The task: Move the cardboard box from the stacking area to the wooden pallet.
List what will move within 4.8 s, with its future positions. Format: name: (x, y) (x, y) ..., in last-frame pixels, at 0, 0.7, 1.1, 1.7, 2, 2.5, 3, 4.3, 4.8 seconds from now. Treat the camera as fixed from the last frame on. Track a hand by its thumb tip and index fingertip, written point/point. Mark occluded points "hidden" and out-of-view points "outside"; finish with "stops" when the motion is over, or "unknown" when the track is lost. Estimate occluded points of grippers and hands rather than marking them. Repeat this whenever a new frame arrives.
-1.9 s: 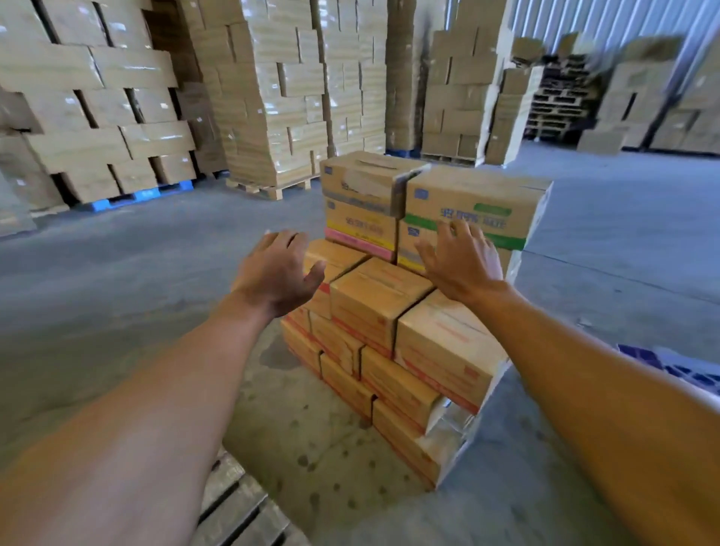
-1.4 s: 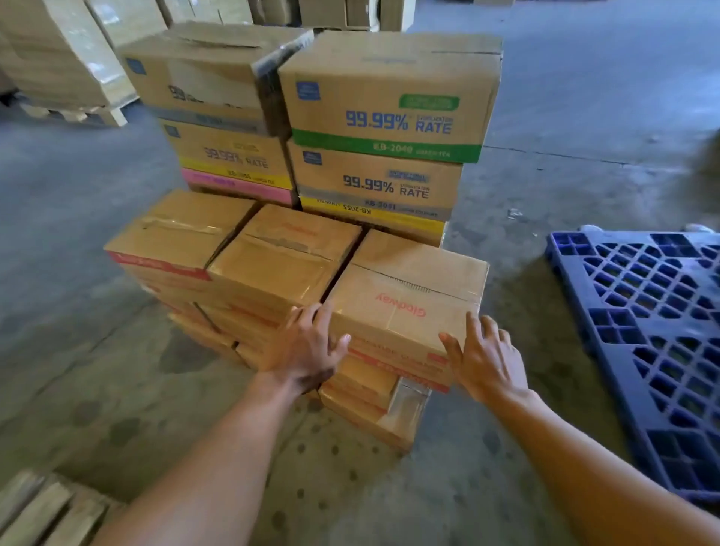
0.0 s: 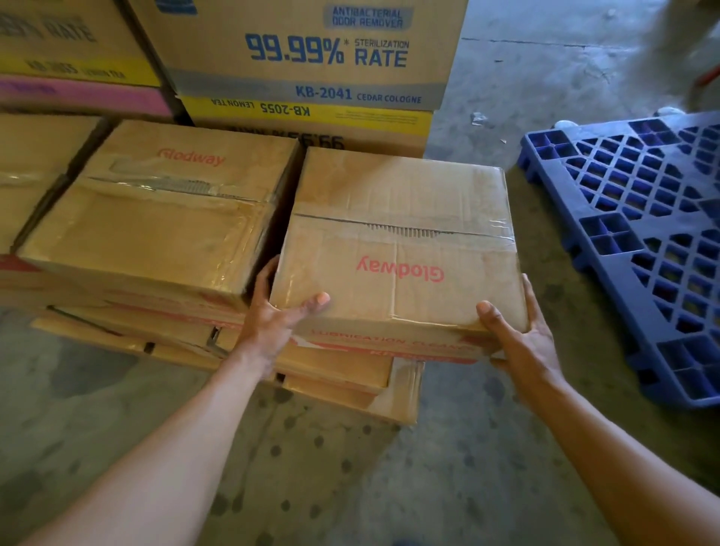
brown Glodway cardboard box: (398, 250) (447, 297) outside hidden hidden hidden hidden hidden hidden
left hand: (333, 296)/(293, 263) (399, 476)/(292, 368) unknown
right hand: (483, 308)/(526, 273) (687, 405)/(686, 312) unknown

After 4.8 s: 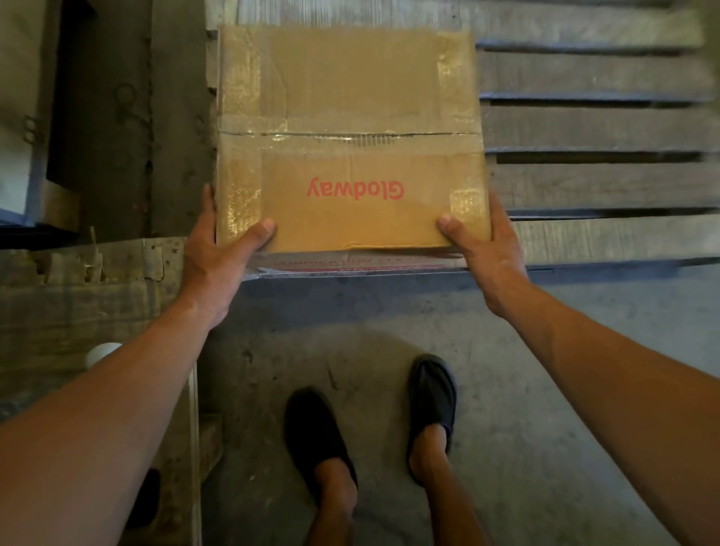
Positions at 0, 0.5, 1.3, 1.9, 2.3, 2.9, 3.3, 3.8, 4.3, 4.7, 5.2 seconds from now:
brown Glodway cardboard box: (352, 146) (329, 172) stops

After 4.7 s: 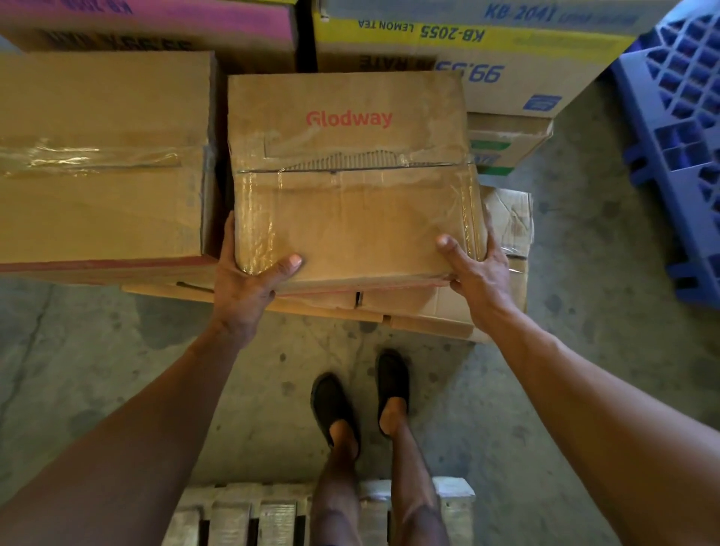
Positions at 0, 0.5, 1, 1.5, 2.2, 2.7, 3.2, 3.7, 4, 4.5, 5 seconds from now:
brown Glodway cardboard box: (354, 180) (375, 166) (358, 145) outside outside outside outside outside outside outside outside
left hand: (303, 260)/(254, 212) (303, 268)/(226, 196) (473, 404)/(298, 358) unknown
right hand: (434, 234)/(484, 201) (511, 232)/(536, 202) outside/(652, 100) outside unknown

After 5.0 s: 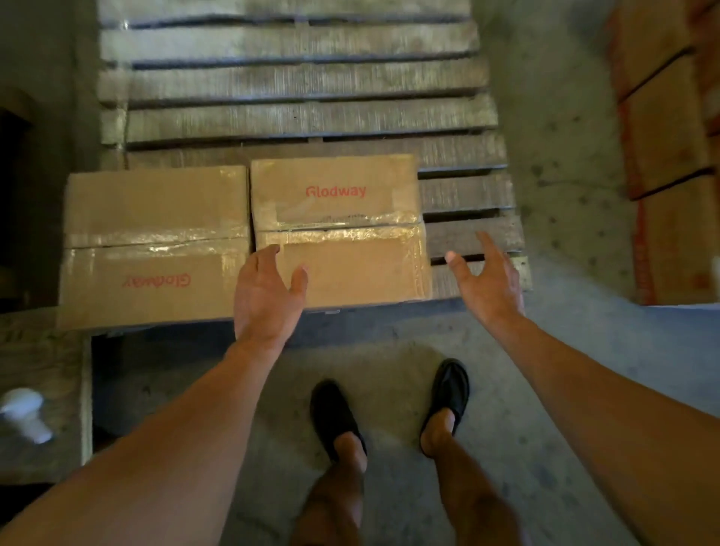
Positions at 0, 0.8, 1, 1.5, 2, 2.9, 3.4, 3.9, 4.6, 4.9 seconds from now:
brown Glodway cardboard box: outside outside outside outside outside outside outside (586, 188) (493, 216) (493, 217)
left hand: (302, 263)/(274, 242) outside outside outside outside outside (710, 196)/(672, 148) (566, 240)/(540, 202) (476, 267)/(427, 249) (476, 267)/(440, 261)
right hand: (451, 249)/(483, 226) outside outside outside outside outside outside (693, 222)/(701, 206) (574, 256)/(586, 239) (570, 259)/(583, 242)

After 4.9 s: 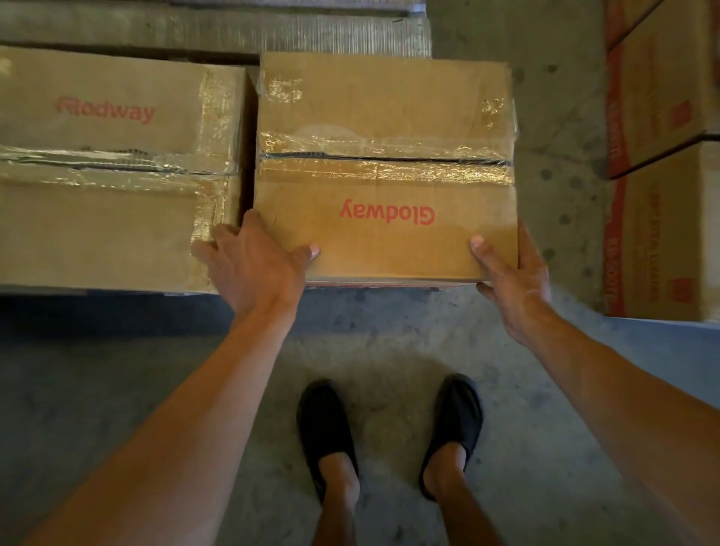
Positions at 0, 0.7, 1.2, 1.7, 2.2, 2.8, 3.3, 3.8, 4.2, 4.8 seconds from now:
brown Glodway cardboard box: (386, 171) (378, 166) (379, 174) (377, 197) stops
brown Glodway cardboard box: (666, 234) (666, 234) (666, 234) (666, 234) (666, 234) (697, 260) (670, 263) (690, 265) outside outside
left hand: (319, 241)/(263, 227) (300, 254)/(255, 212) (304, 263)/(265, 235) (391, 217)/(362, 172) outside outside outside/(673, 185) outside outside outside
right hand: (473, 239)/(501, 214) (463, 230)/(494, 207) (469, 239)/(498, 218) (561, 210)/(619, 200) outside outside outside outside outside outside

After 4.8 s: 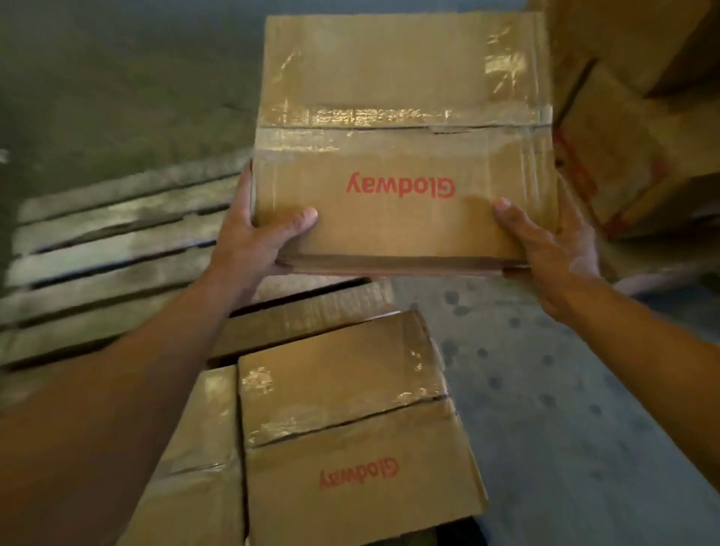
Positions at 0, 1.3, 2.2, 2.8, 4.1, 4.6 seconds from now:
brown Glodway cardboard box: (403, 141) outside outside (5, 346) hidden hidden
left hand: (313, 209)/(268, 159) outside outside outside unknown
right hand: (498, 196)/(534, 167) outside/(8, 298) (5, 371)/(63, 340) (19, 374)/(78, 348) unknown

